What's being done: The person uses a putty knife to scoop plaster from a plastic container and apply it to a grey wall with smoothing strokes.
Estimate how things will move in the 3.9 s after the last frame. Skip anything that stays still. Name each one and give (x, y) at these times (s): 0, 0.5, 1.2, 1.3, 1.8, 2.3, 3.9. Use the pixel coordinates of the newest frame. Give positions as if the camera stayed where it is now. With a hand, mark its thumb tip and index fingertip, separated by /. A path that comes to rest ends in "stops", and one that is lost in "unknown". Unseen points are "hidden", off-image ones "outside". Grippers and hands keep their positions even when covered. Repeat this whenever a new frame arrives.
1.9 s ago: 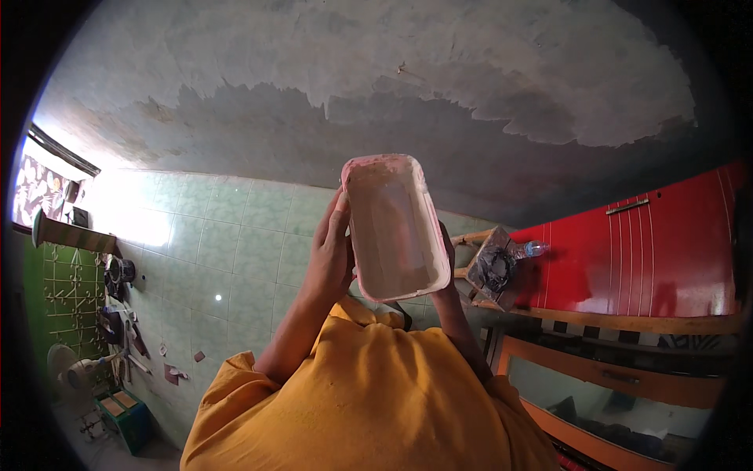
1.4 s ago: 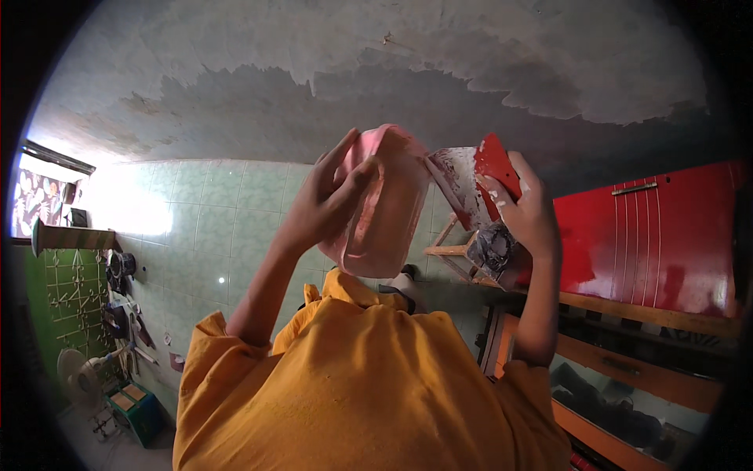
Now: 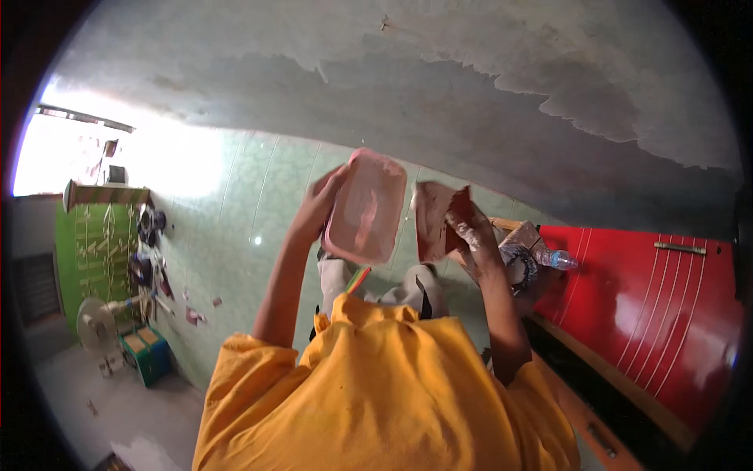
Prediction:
pink plastic container: (366, 207) (308, 236) (307, 252) (308, 251) (313, 251) (316, 252) (324, 259)
red putty knife: (441, 220) (438, 90) (430, 94) (426, 116) (443, 117) (434, 116) (450, 115)
left hand: (343, 167)/(354, 163) (291, 202)/(303, 198) (290, 224)/(302, 220) (291, 224)/(304, 221) (295, 224)/(308, 222) (296, 225)/(310, 222) (301, 230)/(316, 227)
right hand: (448, 212)/(443, 202) (441, 105)/(446, 85) (435, 108)/(429, 87) (433, 126)/(427, 106) (449, 130)/(444, 108) (437, 128)/(433, 107) (458, 123)/(454, 99)

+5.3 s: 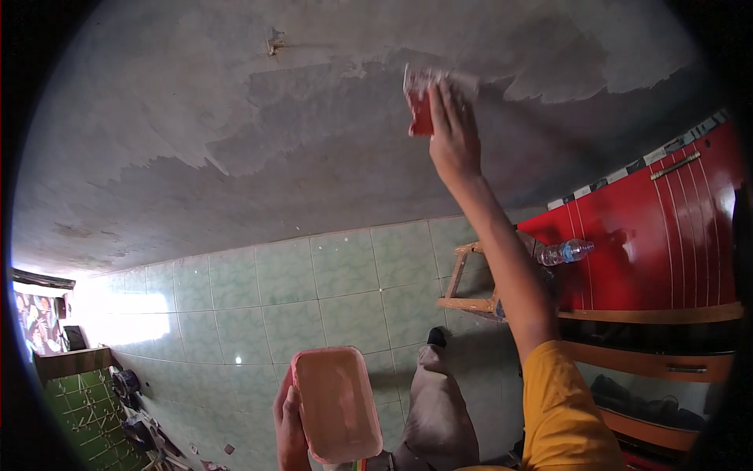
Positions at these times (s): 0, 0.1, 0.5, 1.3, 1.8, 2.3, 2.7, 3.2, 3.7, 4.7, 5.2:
pink plastic container: (337, 404) (335, 404) (318, 412) (322, 430) (508, 417) (580, 392) (522, 403) (452, 419) (371, 462) (487, 404) (460, 374)
red putty knife: (431, 97) (421, 132) (376, 96) (428, 434) (606, 271) (613, 276) (571, 287) (586, 279) (606, 267) (545, 321) (519, 387)
left hand: (289, 381)/(299, 362) (288, 383)/(298, 362) (270, 394)/(280, 369) (234, 427)/(220, 358) outside/(400, 391) (513, 470)/(478, 356) outside/(346, 347) (260, 449)/(272, 325) outside/(233, 267) (547, 330)/(473, 282) (466, 331)/(416, 311)
right hand: (440, 114)/(434, 82) (434, 148)/(425, 120) (388, 117)/(375, 80) (445, 432)/(461, 407) (613, 306)/(603, 287) (610, 318)/(595, 292) (551, 349)/(564, 288) (462, 281)/(445, 232) (638, 235)/(637, 164) (550, 305)/(532, 272) (524, 381)/(491, 356)

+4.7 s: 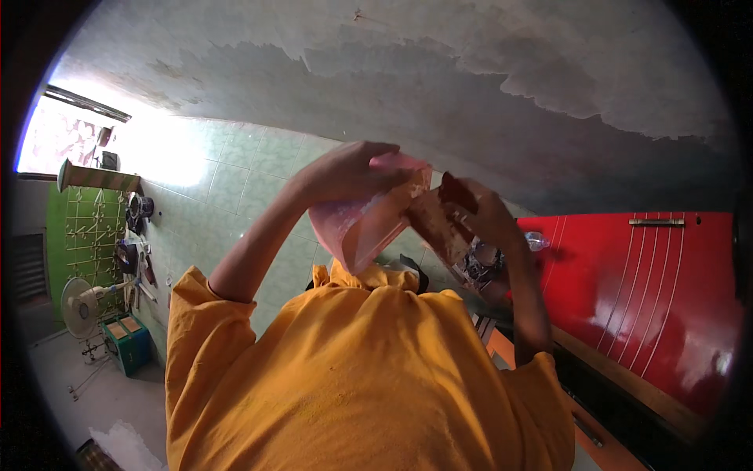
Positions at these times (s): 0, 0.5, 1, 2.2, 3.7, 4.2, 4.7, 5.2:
pink plastic container: (367, 212) (370, 207) (336, 198) hidden (346, 243) hidden hidden hidden
red putty knife: (442, 218) (409, 260) (429, 177) (448, 105) (476, 122) (480, 110) (483, 103) (482, 93)
left hand: (406, 172)/(393, 149) (377, 167)/(368, 165) (311, 162)/(322, 158) unknown
right hand: (447, 205)/(447, 182) (411, 251)/(403, 229) (439, 172)/(439, 163) (453, 117)/(450, 97) (478, 132)/(477, 110) (483, 121)/(481, 101) (481, 113)/(481, 92) (479, 106)/(481, 86)

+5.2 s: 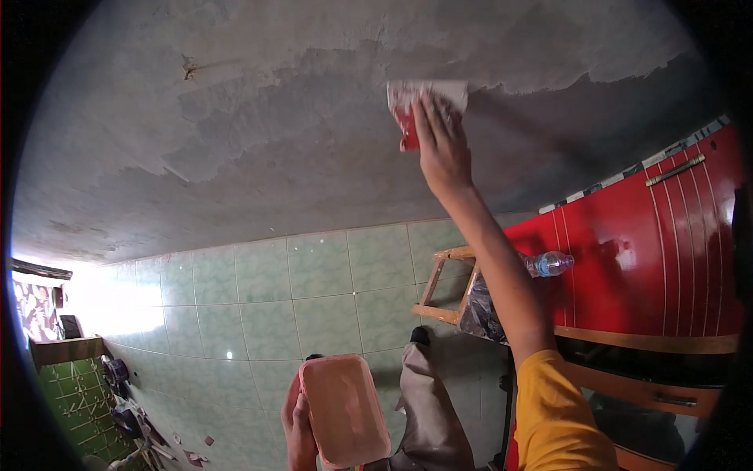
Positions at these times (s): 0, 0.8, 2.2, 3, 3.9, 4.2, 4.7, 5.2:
pink plastic container: hidden (348, 414) (253, 415) (250, 448) (420, 411) (440, 414) (436, 445) (342, 433)
red putty knife: (421, 110) (446, 100) (330, 392) outside (485, 461) (545, 389) (528, 316) (507, 268)
right hand: (424, 129)/(417, 98) (461, 119)/(456, 83) (347, 377)/(350, 355) outside/(233, 466) (501, 455)/(515, 418) (572, 362)/(570, 331) (553, 289)/(538, 269) (531, 273)/(531, 261)

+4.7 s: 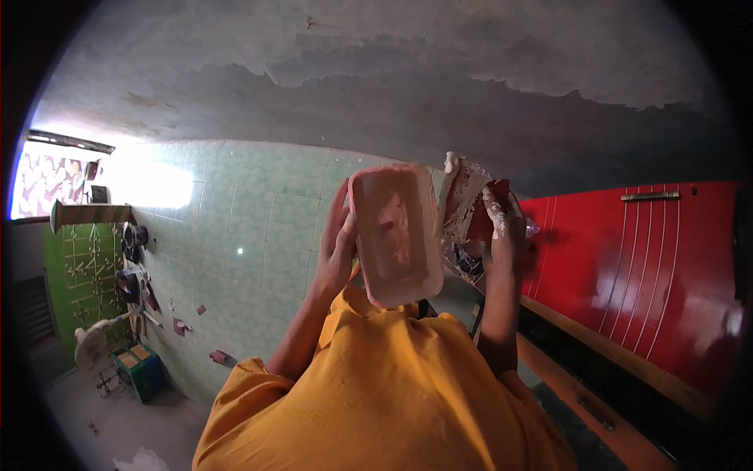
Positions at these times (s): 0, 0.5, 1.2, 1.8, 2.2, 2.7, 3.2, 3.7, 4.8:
pink plastic container: (395, 234) (344, 252) (389, 277) (373, 286) (369, 291) (394, 284) (404, 288) (412, 287) (471, 299)
red putty knife: (471, 204) (474, 185) (562, 107) (552, 106) (574, 92) (586, 90) (596, 100) (591, 99) (502, 307)
left hand: (349, 207)/(350, 177) (308, 212)/(323, 198) (381, 247)/(384, 237) (354, 261)/(362, 252) (351, 267)/(360, 257) (382, 257)/(392, 248) (396, 258)/(407, 251) (407, 257)/(419, 250) (481, 272)/(481, 264)
right hand: (486, 189)/(486, 183) (487, 192)/(492, 189) (551, 119)/(560, 100) (547, 117)/(554, 99) (563, 106)/(574, 87) (574, 104)/(585, 84) (581, 114)/(593, 96) (582, 113)/(592, 95) (507, 306)/(509, 302)

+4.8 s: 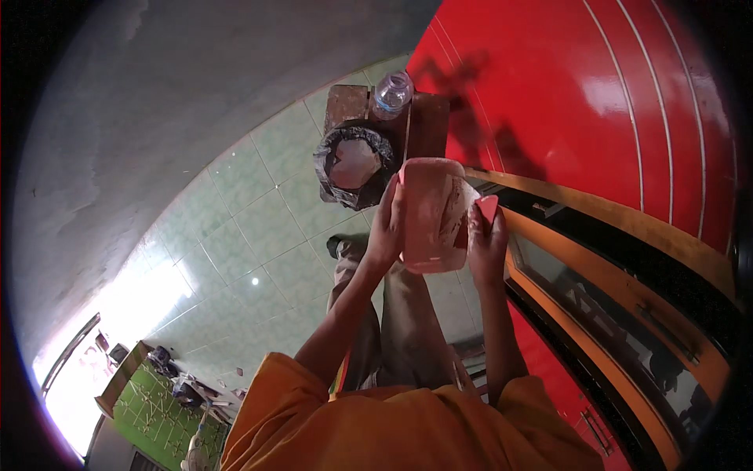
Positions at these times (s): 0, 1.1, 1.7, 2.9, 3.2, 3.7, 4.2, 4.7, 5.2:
pink plastic container: (433, 215) (426, 177) (433, 165) (420, 152) (416, 155) (455, 123) outside outside (475, 4)
red putty knife: (468, 213) (446, 174) (452, 157) (433, 144) (428, 144) (462, 113) outside hidden outside
wooden stool: (388, 135) (385, 136) (381, 133) (369, 133) stops
left hand: (398, 189)/(400, 172) (311, 175)/(318, 171) (319, 182)/(325, 181) (368, 236)/(364, 233) (410, 189)/(401, 193) (452, 163)/(439, 165) (534, 17)/(495, 20) outside (496, 40)/(449, 43)
right hand: (473, 208)/(474, 200) (449, 166)/(440, 160) (456, 151)/(444, 149) (435, 126)/(433, 130) (434, 136)/(440, 133) (479, 102)/(483, 105) outside unknown

